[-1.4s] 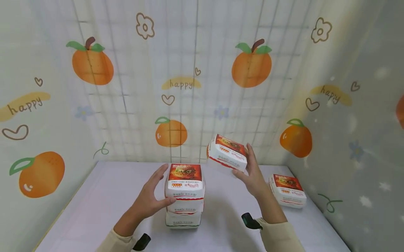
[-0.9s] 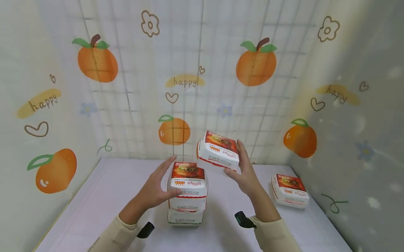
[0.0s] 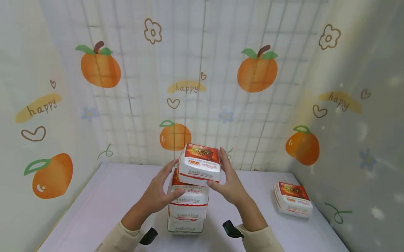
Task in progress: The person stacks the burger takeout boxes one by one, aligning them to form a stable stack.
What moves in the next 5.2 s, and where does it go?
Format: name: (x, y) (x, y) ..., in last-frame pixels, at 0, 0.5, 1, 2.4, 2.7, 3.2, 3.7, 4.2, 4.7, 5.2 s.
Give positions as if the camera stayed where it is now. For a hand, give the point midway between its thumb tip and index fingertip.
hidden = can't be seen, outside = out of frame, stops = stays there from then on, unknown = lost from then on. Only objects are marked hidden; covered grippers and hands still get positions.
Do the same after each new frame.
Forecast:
white burger box with red printed lid: (199, 164) (193, 166) (192, 169) (193, 171) stops

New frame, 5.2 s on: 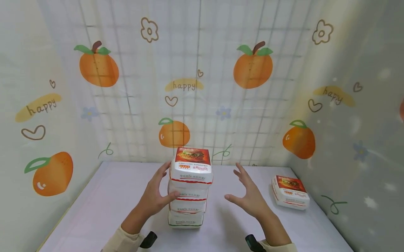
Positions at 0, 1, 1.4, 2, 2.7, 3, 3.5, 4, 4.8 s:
white burger box with red printed lid: (290, 192) (290, 192) (290, 192) (288, 191) (284, 189) (279, 189) (274, 189) stops
right hand: (241, 176) (273, 179) (284, 180) (291, 185) (290, 189) (289, 189) (287, 186) (289, 188) (293, 189)

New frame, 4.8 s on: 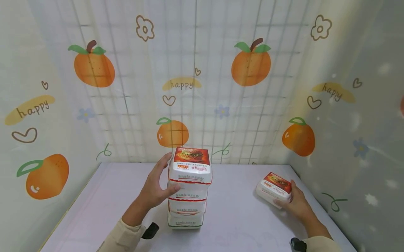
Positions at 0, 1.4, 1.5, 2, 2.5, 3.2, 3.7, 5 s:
white burger box with red printed lid: (273, 190) (267, 175) (266, 173) (260, 167) (254, 158) (242, 151) (236, 146) (218, 138)
left hand: (190, 167) (191, 165) (191, 165) (192, 162) (194, 162) (196, 161) (196, 161) (195, 158)
right hand: (293, 187) (283, 173) (283, 172) (279, 166) (272, 159) (262, 151) (257, 146) (242, 136)

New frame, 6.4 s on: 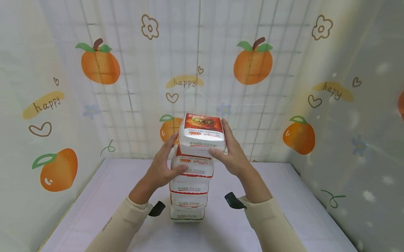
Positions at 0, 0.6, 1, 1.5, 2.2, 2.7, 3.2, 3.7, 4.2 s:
white burger box with red printed lid: (202, 134) (198, 137) (196, 139) (194, 141) (192, 143) (192, 142) (191, 142) stops
left hand: (197, 148) (194, 146) (192, 147) (189, 148) (189, 150) stops
right hand: (227, 133) (223, 135) (221, 136) (217, 137) (217, 139) stops

